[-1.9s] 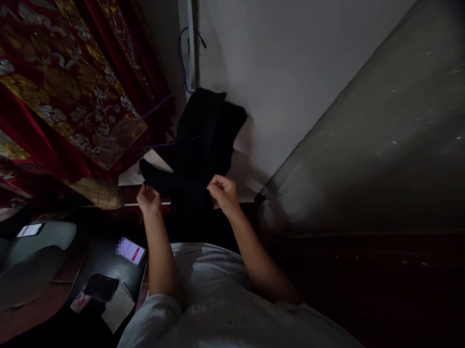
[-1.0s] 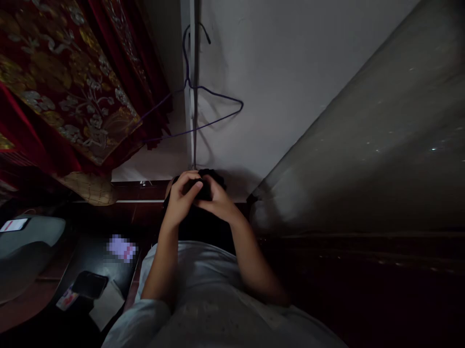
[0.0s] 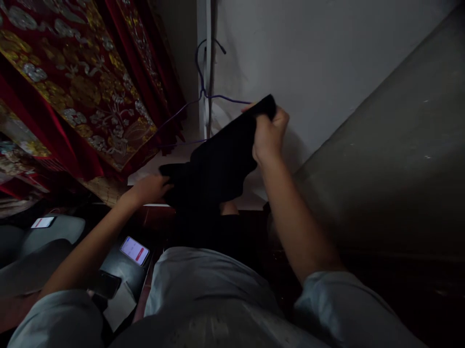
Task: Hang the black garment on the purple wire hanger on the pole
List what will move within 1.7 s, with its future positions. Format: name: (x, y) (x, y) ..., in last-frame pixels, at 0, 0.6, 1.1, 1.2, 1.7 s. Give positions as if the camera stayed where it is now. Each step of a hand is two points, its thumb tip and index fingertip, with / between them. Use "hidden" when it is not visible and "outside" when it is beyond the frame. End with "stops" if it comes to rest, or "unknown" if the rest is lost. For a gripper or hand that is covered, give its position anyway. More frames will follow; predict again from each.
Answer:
black garment: (214, 169) (214, 183) (216, 180) (218, 179) (213, 181)
purple wire hanger: (205, 106) (226, 107) (232, 103) stops
left hand: (174, 188)/(169, 190) (161, 175)/(163, 171) (155, 180)/(158, 182) (155, 178)/(156, 181) (159, 167)/(158, 174)
right hand: (246, 109)/(240, 117) (245, 137)/(260, 144) (250, 137)/(265, 146) (250, 137)/(263, 146) (245, 139)/(259, 148)

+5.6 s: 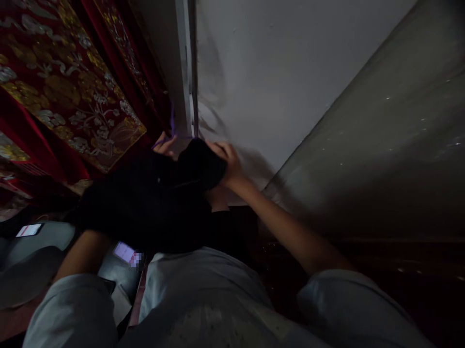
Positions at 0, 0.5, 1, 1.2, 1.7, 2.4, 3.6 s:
black garment: (156, 198) (175, 154) (193, 165) (184, 172) (196, 166) (197, 157) (209, 179)
purple wire hanger: (171, 130) (192, 80) (198, 99) stops
left hand: (186, 156)/(186, 139) (166, 189)/(166, 185) (180, 214)/(177, 204) (162, 208)/(153, 204) (216, 215)/(213, 223) (220, 214)/(214, 226) (162, 178)/(166, 177)
right hand: (205, 166)/(205, 143) (230, 130)/(233, 89) unknown

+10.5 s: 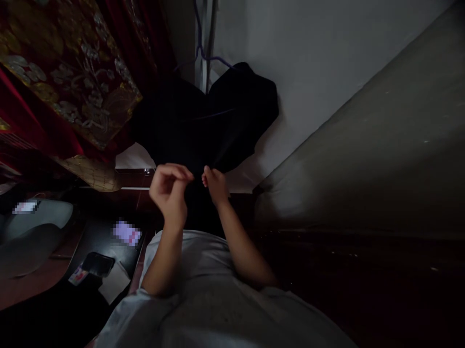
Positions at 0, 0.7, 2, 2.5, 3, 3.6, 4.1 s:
black garment: (202, 130) (192, 130) (208, 149) (207, 191) (228, 171) (242, 145) (194, 165)
left hand: (182, 174)/(182, 174) (194, 182)/(196, 182) (177, 148)/(175, 152) (209, 156)/(209, 157) unknown
right hand: (204, 165)/(203, 177) (213, 88)/(209, 109) (248, 164)/(246, 168) (217, 160)/(208, 162) (253, 114)/(257, 116) (276, 82)/(287, 83) (224, 115)/(223, 110)

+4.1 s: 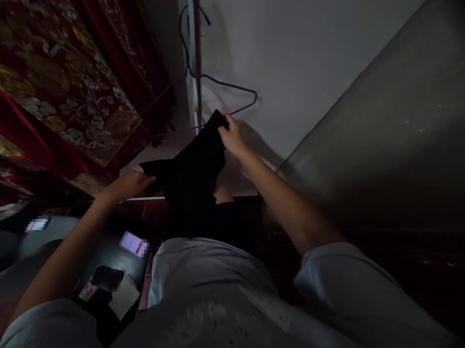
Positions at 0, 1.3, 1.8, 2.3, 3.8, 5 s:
black garment: (195, 174) (205, 147) (224, 134) (214, 139) (177, 224) (184, 129)
purple wire hanger: (195, 92) (198, 76) (189, 70) (183, 73) (167, 161) (196, 56)
left hand: (156, 178)/(143, 189) (157, 105)/(155, 114) (158, 82)/(153, 81) (162, 98)/(157, 98) (199, 164)/(198, 165) (171, 165)/(169, 163)
right hand: (219, 124)/(218, 120) (255, 104)/(272, 74) unknown

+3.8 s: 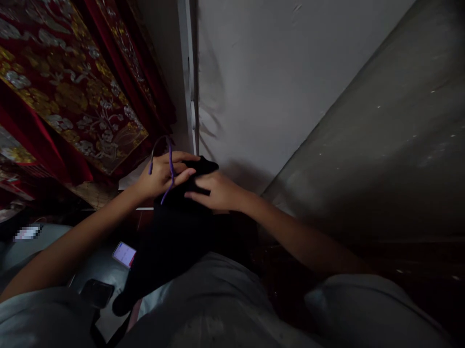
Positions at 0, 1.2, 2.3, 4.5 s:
black garment: (174, 232) (184, 146) (199, 159) (196, 151)
purple wire hanger: (170, 174) (195, 93) (196, 114) (196, 114)
left hand: (196, 177)/(195, 178) (170, 177)/(168, 175) (202, 208)/(202, 206) (135, 171)/(143, 168)
right hand: (187, 196)/(193, 198) (227, 145)/(239, 98) (200, 197)/(206, 212) (204, 184)/(205, 194)

